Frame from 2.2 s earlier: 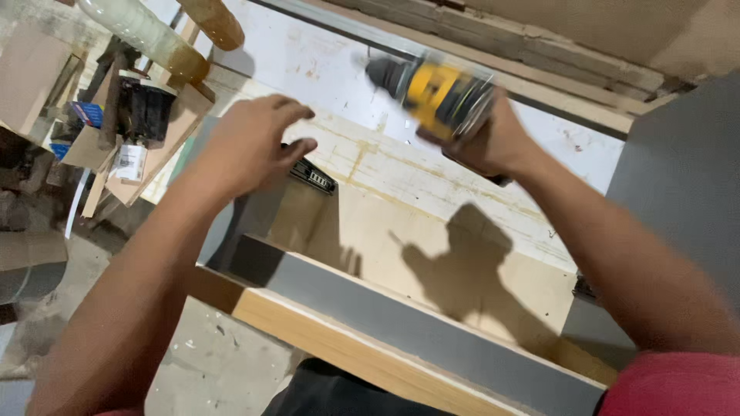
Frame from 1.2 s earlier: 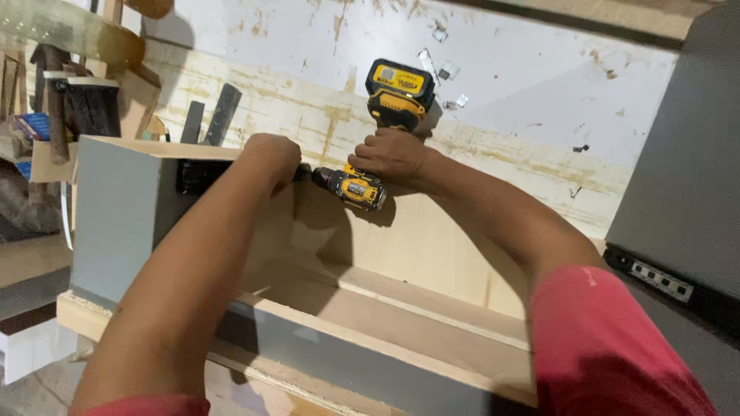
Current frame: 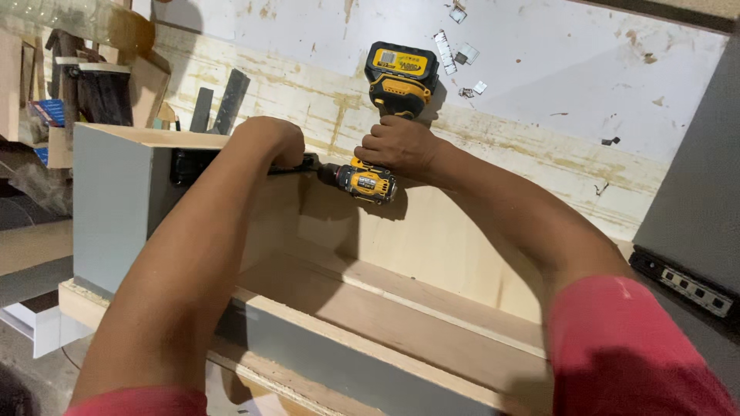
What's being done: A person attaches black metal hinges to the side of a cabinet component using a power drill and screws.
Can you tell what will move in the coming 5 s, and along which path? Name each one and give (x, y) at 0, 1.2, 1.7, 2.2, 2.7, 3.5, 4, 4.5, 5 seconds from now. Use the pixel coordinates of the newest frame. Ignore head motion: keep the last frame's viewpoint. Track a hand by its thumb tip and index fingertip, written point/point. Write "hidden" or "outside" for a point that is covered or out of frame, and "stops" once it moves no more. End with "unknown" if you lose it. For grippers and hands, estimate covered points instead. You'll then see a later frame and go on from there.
yellow and black cordless drill: (383, 134) (383, 128) (381, 129) (380, 125) (382, 126) (387, 127) (387, 128) (386, 128) (413, 108)
black metal drawer slide: (208, 165) (207, 165) (208, 164) (208, 162) (209, 166) (218, 166) (226, 165) (225, 166) (214, 166)
left hand: (287, 160)/(288, 159) (290, 160)/(285, 157) (285, 160)/(285, 156) (281, 159)/(283, 155) (292, 156)/(288, 155) (304, 157)/(303, 158) (304, 155)/(301, 162) (305, 157)/(306, 162) (315, 149)/(313, 151)
right hand: (361, 158)/(368, 158) (371, 155)/(365, 154) (363, 156)/(364, 155) (366, 145)/(367, 150) (365, 151)/(368, 152) (363, 155)/(373, 156) (361, 157)/(372, 155) (360, 159)/(361, 153) (386, 134)/(365, 133)

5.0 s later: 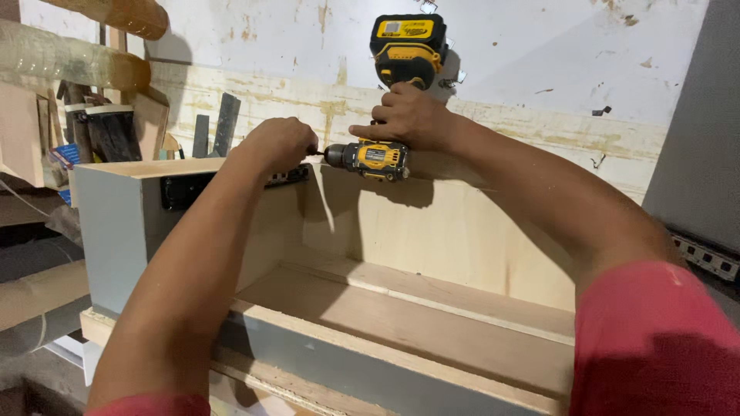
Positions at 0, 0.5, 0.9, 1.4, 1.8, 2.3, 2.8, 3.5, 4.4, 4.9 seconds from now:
yellow and black cordless drill: (391, 106) (392, 111) (392, 112) (396, 115) (396, 116) (393, 124) (383, 131) (375, 131) stops
small black screw: hidden hidden (310, 154) (317, 155) (318, 159) (314, 166) (310, 176) hidden hidden hidden
left hand: (305, 159)/(304, 160) (304, 155)/(306, 155) (290, 165)/(288, 163) (269, 179)/(276, 187) (279, 175)/(276, 183) (278, 178)/(276, 186) (278, 176)/(275, 185) (276, 177)/(273, 179) (278, 181)/(273, 178) (281, 172)/(275, 171)
right hand: (369, 135)/(347, 137) (369, 137)/(348, 142) (369, 140)/(349, 144) (369, 136)/(357, 142) (377, 152)/(359, 154) (372, 156)/(354, 160) (357, 160)/(345, 165) (344, 164)/(336, 166) (346, 159)/(347, 159) (344, 151)/(355, 155)

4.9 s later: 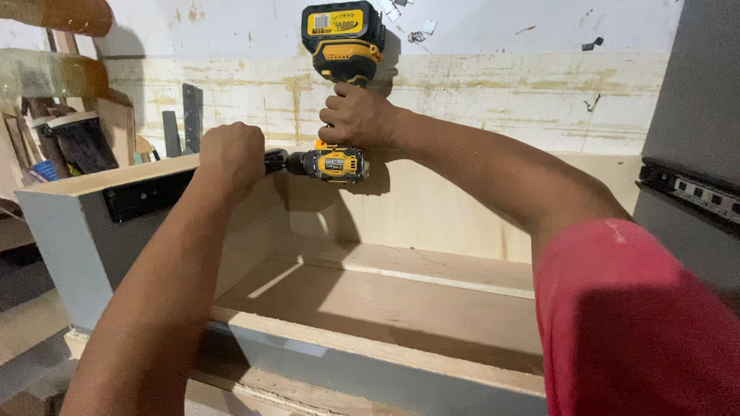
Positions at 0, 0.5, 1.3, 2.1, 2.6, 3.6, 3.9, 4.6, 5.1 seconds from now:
yellow and black cordless drill: (340, 101) (341, 102) (337, 105) (331, 101) (332, 103) (341, 76) (354, 36) (352, 9) (351, 87)
black metal drawer slide: (185, 186) (187, 185) (185, 184) (186, 184) (185, 185) (192, 184) (199, 182) (215, 186) (215, 186)
left hand: (253, 161)/(248, 161) (251, 166)/(248, 170) (250, 167)/(249, 169) (236, 183)/(243, 191) (244, 184)/(242, 194) (254, 178)/(255, 187) (258, 170)/(265, 180) outside (136, 198)/(140, 187)
right hand: (314, 130)/(325, 134) (324, 135)/(329, 138) (307, 138)/(323, 138) (318, 123)/(315, 137) (314, 124)/(320, 138) (329, 108)/(318, 99) (344, 72)/(321, 60) (332, 31)/outside (332, 96)/(336, 67)

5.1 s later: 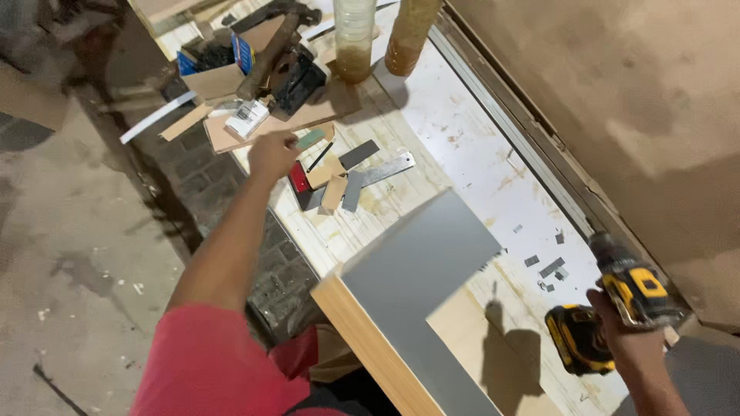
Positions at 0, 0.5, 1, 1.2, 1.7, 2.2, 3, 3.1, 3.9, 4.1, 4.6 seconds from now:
yellow and black cordless drill: (613, 310) (655, 336) (626, 323) (621, 321) (624, 351) (625, 339) (676, 333) (678, 332) (649, 342) (663, 355) (682, 362)
left hand: (293, 153)/(298, 146) (331, 156)/(331, 148) (290, 68)/(284, 69) (201, 27)/(206, 24) (324, 110)/(324, 113) (346, 174)/(345, 176) (371, 99)/(363, 99) (452, 173)/(459, 172) (606, 287)/(601, 277) (585, 289)/(597, 284) (604, 283)/(600, 267)
right hand: (594, 300)/(602, 289) (627, 319)/(643, 316) (634, 293)/(647, 285) (625, 297)/(639, 286) (603, 341)/(618, 332) (602, 337)/(617, 324) (635, 335)/(653, 311) (642, 347)/(651, 322) (630, 367)/(632, 336) (642, 377)/(628, 355) (648, 375)/(659, 400)

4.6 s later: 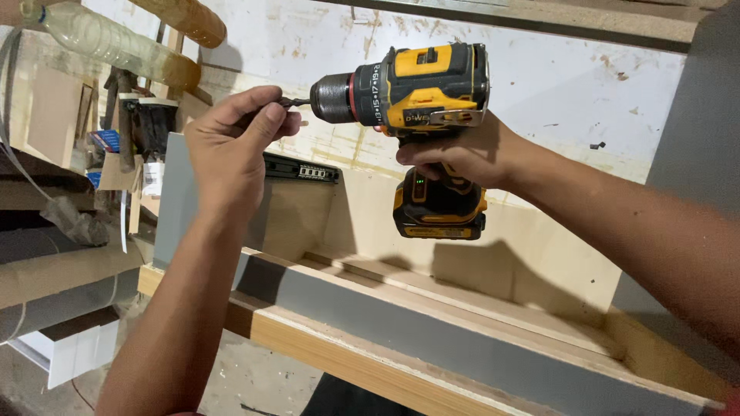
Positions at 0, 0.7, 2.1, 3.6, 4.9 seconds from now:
yellow and black cordless drill: (422, 125) (426, 144) (409, 132) (411, 136) (408, 139)
black metal drawer slide: (294, 170) (294, 170) (255, 174) (255, 173) (262, 168)
small black screw: (286, 103) (332, 140) hidden hidden hidden
left hand: (280, 111)/(275, 97) (326, 148)/(329, 143) (327, 165)/(338, 182) (326, 167)/(339, 186) (301, 187)/(308, 185)
right hand: (393, 166)/(428, 182) (428, 167)/(433, 160) (394, 148)/(392, 154) (397, 152)/(398, 159) (396, 148)/(399, 160)

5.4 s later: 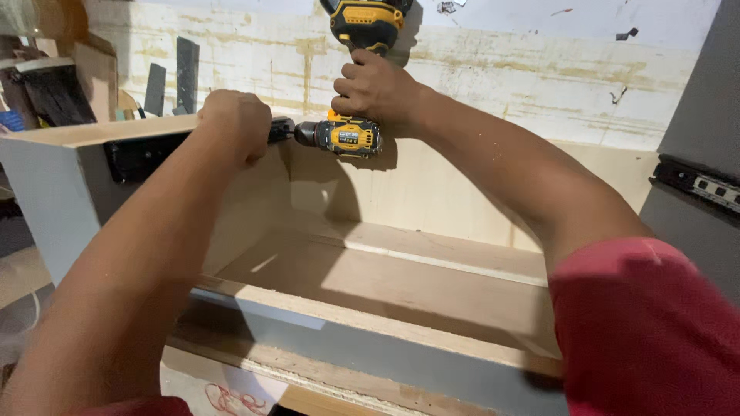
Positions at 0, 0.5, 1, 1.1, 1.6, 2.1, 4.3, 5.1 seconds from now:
yellow and black cordless drill: (358, 76) (357, 87) (359, 86) (357, 86) (348, 82) (350, 84) (371, 97) (383, 104)
black metal drawer slide: (173, 148) (179, 146) (205, 149) (205, 149) (205, 149) (205, 149) (205, 149) (191, 159)
left hand: (238, 162)/(242, 158) (249, 173)/(250, 146) (210, 124)/(211, 86) outside/(48, 88) outside/(85, 124) (48, 131)/(90, 136) (157, 209)/(112, 139) (150, 172)/(116, 158)
right hand: (351, 98)/(359, 110) (348, 104)/(350, 110) (344, 104)/(345, 113) (331, 112)/(339, 117) (329, 104)/(336, 110) (336, 118)/(341, 117) (351, 127)/(357, 125) (362, 129)/(365, 129)

